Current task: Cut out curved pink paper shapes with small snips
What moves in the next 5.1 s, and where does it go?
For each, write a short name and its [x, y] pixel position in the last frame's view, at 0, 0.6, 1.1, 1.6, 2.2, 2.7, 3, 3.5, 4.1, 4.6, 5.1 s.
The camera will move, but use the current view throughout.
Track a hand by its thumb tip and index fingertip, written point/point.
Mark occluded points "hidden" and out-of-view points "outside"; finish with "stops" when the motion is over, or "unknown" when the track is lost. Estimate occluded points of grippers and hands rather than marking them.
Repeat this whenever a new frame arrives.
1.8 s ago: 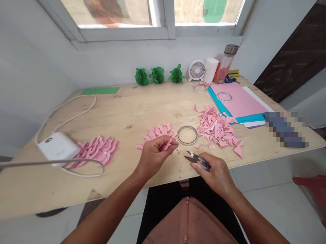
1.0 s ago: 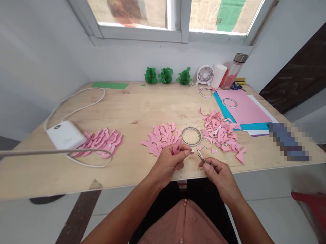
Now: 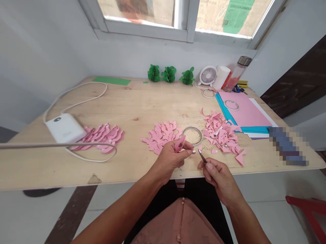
left hand: [195, 151]/[191, 150] [196, 151]/[190, 151] [198, 154]/[196, 155] [196, 154]/[195, 159] [194, 149]/[191, 153] [192, 143]/[192, 150] [193, 144]/[193, 152] [194, 147]/[195, 157] [195, 149]/[196, 159] [192, 149]/[194, 160] [191, 148]/[192, 158]
right hand: [205, 163]/[199, 171] [201, 166]/[198, 170] [204, 165]/[198, 171] [203, 166]/[198, 173] [201, 168]/[198, 174] [200, 169]/[198, 168] [200, 169]/[199, 168] [199, 169]/[199, 169] [198, 170]/[198, 170] [197, 170]/[198, 171] [200, 168]/[199, 168]

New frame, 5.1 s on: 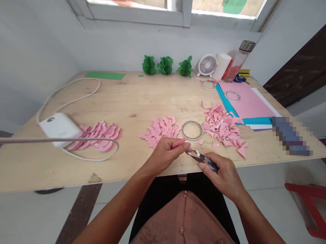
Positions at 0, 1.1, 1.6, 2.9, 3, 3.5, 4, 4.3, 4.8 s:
small blue-handled snips: [205, 159] [209, 141] [208, 142] stops
curved pink paper cutout: [178, 143] [175, 142] [172, 142] [174, 147] [174, 147] [185, 153] [189, 154] [190, 155] [187, 154]
left hand: [191, 144]/[192, 154] [187, 145]/[191, 150] [184, 143]/[190, 143] [188, 145]/[191, 139] [185, 143]/[190, 138] [192, 153]/[191, 137] [190, 154]/[190, 135] [192, 158]/[193, 135] [190, 166]/[188, 137]
right hand: [201, 164]/[200, 163] [205, 142]/[210, 140] [204, 142]/[208, 137] [200, 154]/[195, 152] [200, 156]/[195, 154] [201, 152]/[199, 144] [195, 153]/[198, 139] [196, 152]/[199, 138] [199, 148]/[202, 135]

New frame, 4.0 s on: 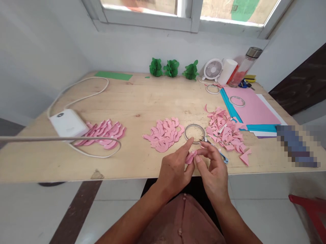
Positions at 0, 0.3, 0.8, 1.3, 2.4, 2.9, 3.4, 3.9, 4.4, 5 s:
curved pink paper cutout: [191, 157] [192, 158] [189, 158] [189, 157] [185, 141] stops
left hand: [192, 158]/[192, 138] [193, 161]/[196, 138] [191, 169]/[190, 141] [190, 161]/[188, 141] [188, 141]/[180, 133] [191, 145]/[185, 134] [191, 145]/[187, 137] [193, 146]/[187, 138] [192, 145]/[187, 138] [193, 146]/[187, 136]
right hand: [197, 156]/[201, 143] [198, 156]/[202, 142] [201, 152]/[205, 139] [199, 151]/[203, 137] [188, 165]/[184, 159] [195, 157]/[190, 154] [197, 156]/[194, 153] [197, 154]/[192, 150] [196, 155]/[191, 149] [197, 154]/[192, 146]

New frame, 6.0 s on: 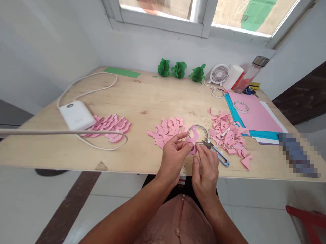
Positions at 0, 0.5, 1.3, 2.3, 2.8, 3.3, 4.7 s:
curved pink paper cutout: [193, 140] [194, 138] [187, 141] [196, 145] [196, 142] [186, 143] [120, 132]
left hand: [196, 143]/[190, 133] [196, 143]/[190, 134] [189, 142]/[186, 133] [195, 147]/[191, 138] [196, 147]/[192, 137] [189, 150]/[184, 133] [108, 157]/[113, 152]
right hand: [197, 159]/[197, 144] [194, 163]/[195, 146] [190, 162]/[193, 144] [200, 149]/[196, 157] [196, 150]/[193, 153] [189, 148]/[188, 150] [123, 132]/[129, 139]

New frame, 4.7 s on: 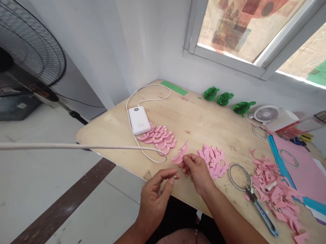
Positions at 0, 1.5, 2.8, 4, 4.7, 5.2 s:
curved pink paper cutout: [180, 155] [180, 153] [174, 145] hidden hidden hidden
left hand: [173, 179]/[176, 174] [186, 171]/[187, 167] [179, 174]/[176, 169] [201, 170]/[200, 166] [206, 171]/[206, 167] [211, 173]/[210, 169]
right hand: [182, 155]/[182, 161] [201, 171]/[196, 163] [180, 140]/[174, 134] [210, 186]/[207, 185] [221, 184]/[219, 177] [223, 184]/[218, 177]

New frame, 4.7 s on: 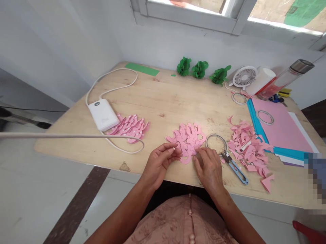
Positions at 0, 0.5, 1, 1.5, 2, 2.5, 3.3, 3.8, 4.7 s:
curved pink paper cutout: [187, 155] [187, 155] [183, 158] [183, 160] [189, 179] [197, 184] [199, 185] [204, 191] [202, 193]
left hand: [175, 150]/[177, 146] [180, 151]/[182, 147] [181, 152]/[182, 148] [182, 154]/[182, 151] [187, 161]/[190, 159] [190, 161]/[192, 158] [188, 162]/[192, 160] [188, 163]/[191, 162] [187, 169]/[190, 168]
right hand: [197, 157]/[195, 151] [197, 157]/[194, 151] [192, 154]/[190, 153] [189, 155]/[187, 157] [190, 163]/[190, 165] [192, 165]/[191, 165] [194, 163]/[193, 167] [195, 167]/[193, 170] [193, 169]/[193, 173]

